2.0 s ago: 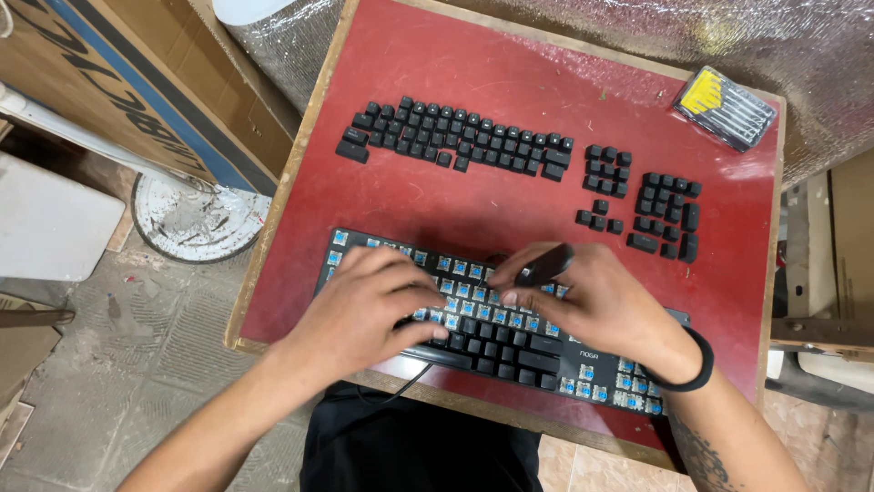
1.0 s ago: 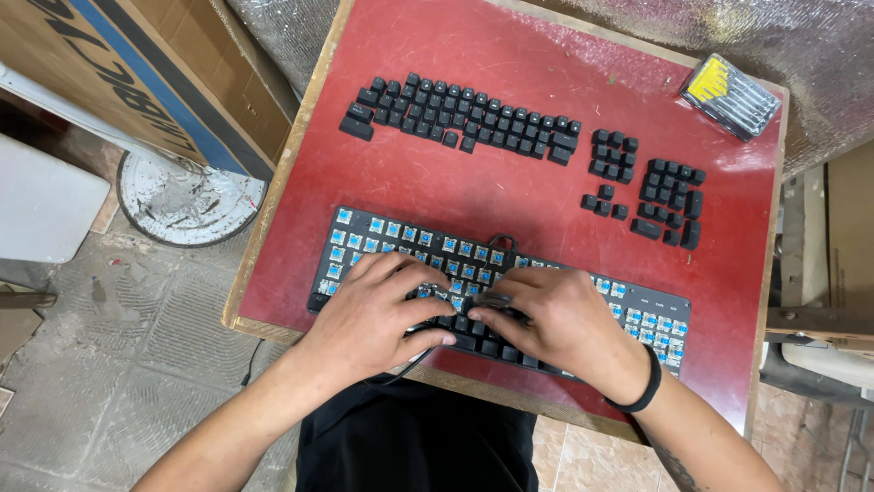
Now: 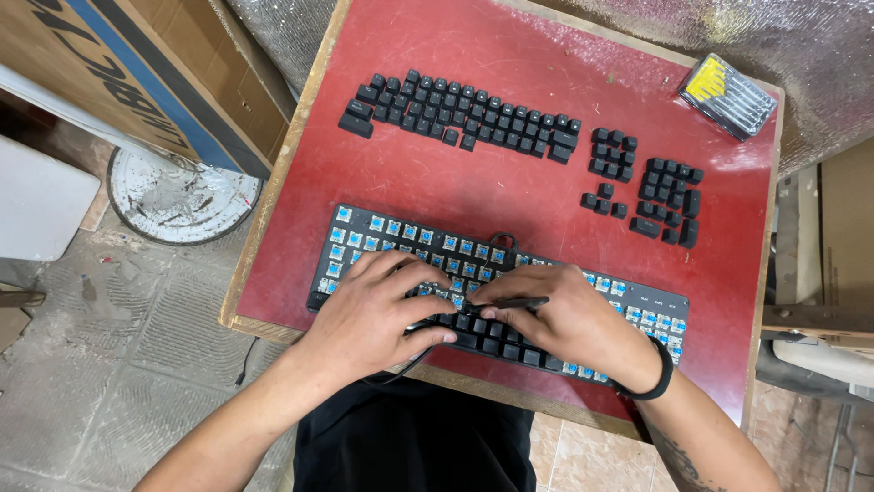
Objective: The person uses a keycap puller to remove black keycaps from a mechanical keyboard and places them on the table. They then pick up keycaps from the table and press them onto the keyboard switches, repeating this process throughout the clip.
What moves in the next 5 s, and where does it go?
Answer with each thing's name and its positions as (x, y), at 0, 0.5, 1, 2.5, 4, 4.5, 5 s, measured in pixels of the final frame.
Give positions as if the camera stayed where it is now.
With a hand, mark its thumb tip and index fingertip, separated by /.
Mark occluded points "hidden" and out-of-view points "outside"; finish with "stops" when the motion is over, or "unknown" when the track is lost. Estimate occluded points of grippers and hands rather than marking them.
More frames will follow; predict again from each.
black-handled wire keycap puller: (513, 303) (549, 278) (552, 270) (616, 236) (553, 276) (519, 303) (518, 298)
black keycap: (463, 321) (486, 310) (476, 285) (457, 217) (483, 148) stops
left hand: (452, 332)/(445, 310) (450, 331)/(445, 310) (487, 297)/(485, 270) (454, 228)/(459, 215) (460, 268)/(462, 248) (466, 338)/(464, 319) (466, 338)/(462, 319)
right hand: (479, 307)/(472, 301) (508, 289)/(496, 290) (507, 279)/(495, 272) (571, 245)/(557, 238) (522, 294)/(520, 283) (496, 309)/(504, 305) (499, 307)/(506, 305)

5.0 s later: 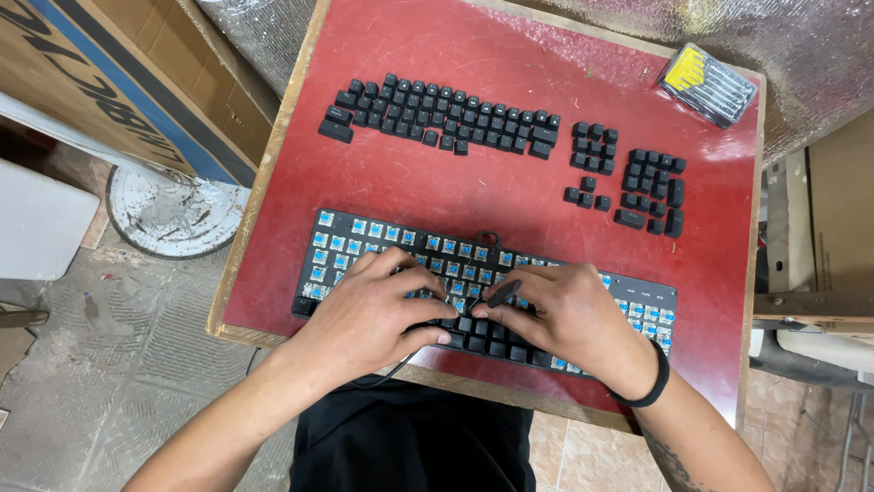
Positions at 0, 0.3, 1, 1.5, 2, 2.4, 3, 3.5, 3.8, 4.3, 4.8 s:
black-handled wire keycap puller: (501, 294) (509, 303) (553, 288) (554, 276) (555, 298) (562, 278) (560, 278) (598, 243) (596, 245) (593, 248) (589, 253)
black keycap: hidden hidden (488, 308) (473, 279) (468, 267) (486, 277) (513, 257) (539, 238) (534, 240) (531, 242) (528, 246)
blue keyboard switch: hidden hidden hidden (458, 280) (453, 269) (459, 279) (466, 292) (474, 306) hidden hidden hidden
left hand: (452, 336)/(448, 318) (450, 336)/(446, 317) (447, 330)/(446, 315) (466, 288)/(463, 268) (457, 272)/(453, 260) (475, 272)/(470, 269) (485, 272)/(476, 277) (463, 302)/(468, 302) (472, 298)/(470, 301) (481, 305)/(462, 302) (476, 310)/(464, 294)
right hand: (483, 304)/(490, 301) (479, 307)/(492, 304) (504, 293)/(499, 300) (504, 283)/(495, 278) (507, 284)/(489, 279) (495, 283)/(493, 258) (496, 289)/(492, 276) (527, 247)/(524, 242) (520, 250)/(519, 243) (515, 253)/(517, 249) (513, 259)/(514, 252)

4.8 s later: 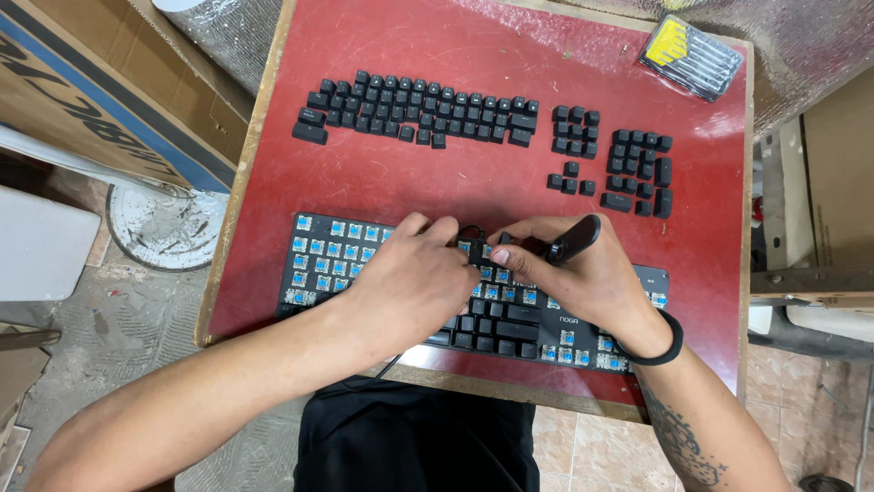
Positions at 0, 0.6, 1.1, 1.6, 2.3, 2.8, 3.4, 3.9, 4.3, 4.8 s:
black-handled wire keycap puller: (569, 242) (550, 246) (566, 200) (555, 184) (556, 183) (514, 253) (494, 301) (496, 312) (504, 306) (509, 301)
black keycap: (505, 239) (481, 261) (438, 164) (455, 149) (454, 145) stops
left hand: (465, 307)/(452, 291) (490, 263)/(489, 246) (426, 174)/(427, 156) (443, 157)/(440, 143) (443, 155)/(441, 140) (444, 285)/(443, 263) (451, 339)/(446, 313) stops
right hand: (492, 253)/(494, 246) (482, 266)/(500, 256) (535, 215)/(529, 198) (539, 202)/(529, 193) (538, 204)/(527, 195) (497, 278)/(510, 268) (485, 310)/(496, 302) (476, 315)/(475, 309) (487, 311)/(482, 309) (482, 306)/(481, 310)

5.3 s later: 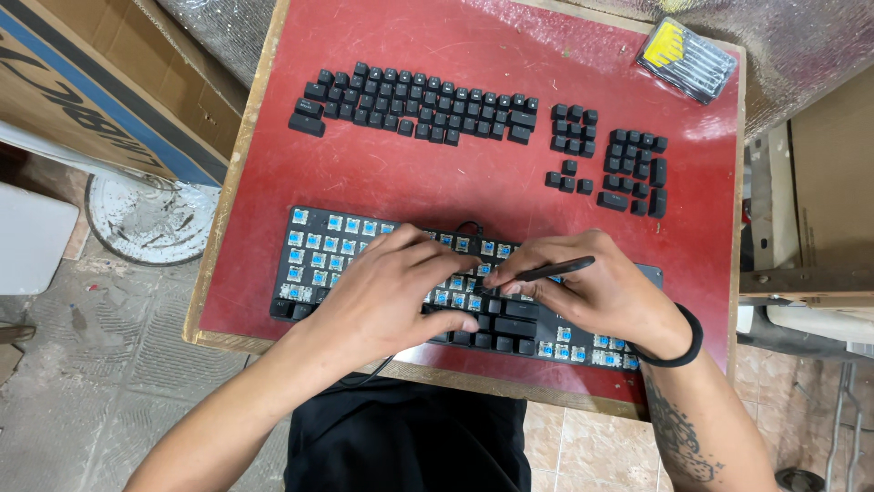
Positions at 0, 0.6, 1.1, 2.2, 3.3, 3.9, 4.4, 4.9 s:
black-handled wire keycap puller: (546, 271) (539, 249) (561, 227) (572, 213) (607, 175) (602, 178) (573, 197) (477, 277)
black keycap: (485, 288) (473, 248) hidden hidden (453, 170) (462, 147) stops
left hand: (474, 324)/(467, 270) (471, 261)/(477, 233) (475, 238)/(488, 216) (493, 238)/(492, 241) (451, 153)/(443, 149) (460, 137)/(444, 142) (465, 215)/(459, 208) (459, 328)/(458, 299)
right hand: (503, 277)/(492, 285) (491, 246)/(488, 238) (511, 225)/(503, 219) (517, 228)/(508, 214) (564, 185)/(555, 169) (563, 191)/(554, 174) (528, 211)/(531, 207) (513, 284)/(502, 283)

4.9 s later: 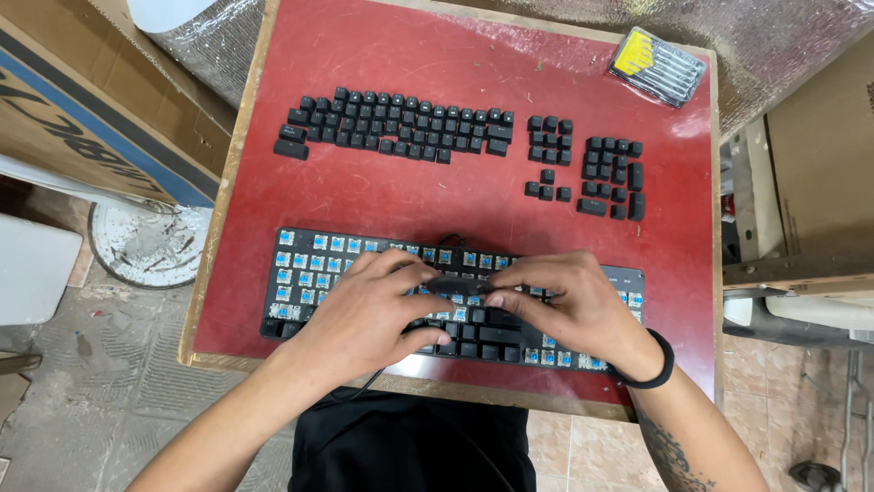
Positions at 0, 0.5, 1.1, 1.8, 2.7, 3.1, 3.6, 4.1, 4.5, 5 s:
black-handled wire keycap puller: (459, 286) (519, 292) (504, 317) (559, 297) (562, 325) (553, 349) (578, 272) (501, 234) (545, 222) (542, 225)
black keycap: (478, 316) (478, 316) (482, 311) (487, 305) (468, 288) (477, 301) (473, 278) (503, 257) (526, 240) (523, 242)
blue keyboard switch: hidden hidden hidden hidden (455, 286) (460, 298) (460, 281) (488, 274) (467, 275) hidden
left hand: (446, 336)/(444, 308) (447, 330)/(444, 308) (448, 330)/(440, 308) (456, 328)/(451, 293) (469, 295)/(470, 280) (466, 309)/(464, 296) (465, 281)/(459, 268) (479, 254)/(470, 255) (467, 277)/(469, 267) (471, 308)/(471, 312)
right hand: (494, 291)/(484, 290) (492, 308)/(496, 299) (482, 316)/(475, 308) (516, 302)/(508, 305) (515, 307)/(512, 308) (502, 319)/(504, 318) (552, 277)/(533, 274) (485, 268)/(511, 287) (502, 260)/(514, 271) (505, 254)/(508, 247)

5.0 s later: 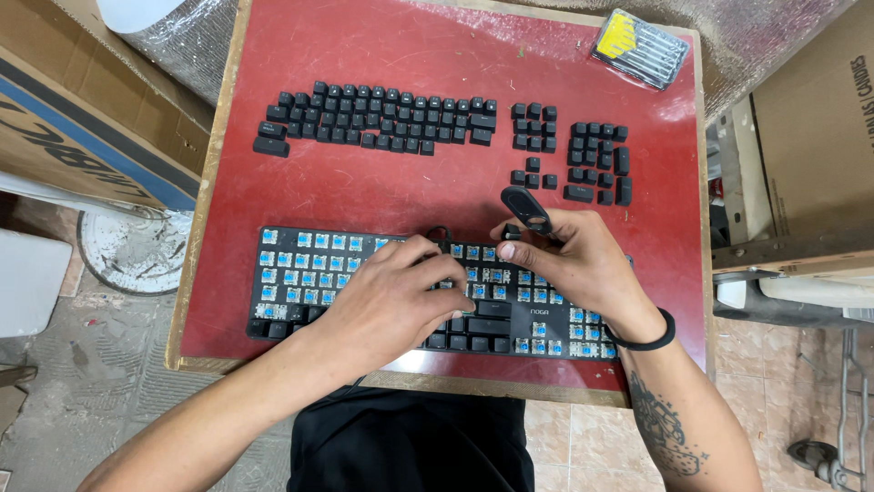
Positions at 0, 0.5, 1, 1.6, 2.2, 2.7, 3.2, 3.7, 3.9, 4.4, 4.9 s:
black-handled wire keycap puller: (529, 215) (526, 216) (524, 219) (524, 218) (519, 221) (513, 231) (536, 218) (537, 216) (539, 215) (560, 202) (531, 276)
black keycap: (511, 232) (509, 234) (508, 238) (509, 237) (503, 241) (489, 257) (441, 169) (443, 154) (441, 149) stops
left hand: (461, 301)/(461, 305) (477, 303)/(455, 304) (476, 303)/(456, 304) (459, 300)/(446, 298) (465, 303)/(457, 263) (485, 261)/(486, 247) (433, 177)/(431, 160) (435, 157)/(431, 150) (435, 155)/(431, 146) (453, 270)/(447, 258) (479, 311)/(472, 295)
right hand: (492, 246)/(495, 238) (493, 251)/(494, 241) (492, 254)/(491, 235) (493, 254)/(491, 233) (488, 259)/(487, 236) (480, 280)/(491, 255) (498, 254)/(502, 238) (505, 242)/(503, 235) (512, 235)/(505, 234) (531, 220)/(513, 242) (522, 293)/(545, 285)

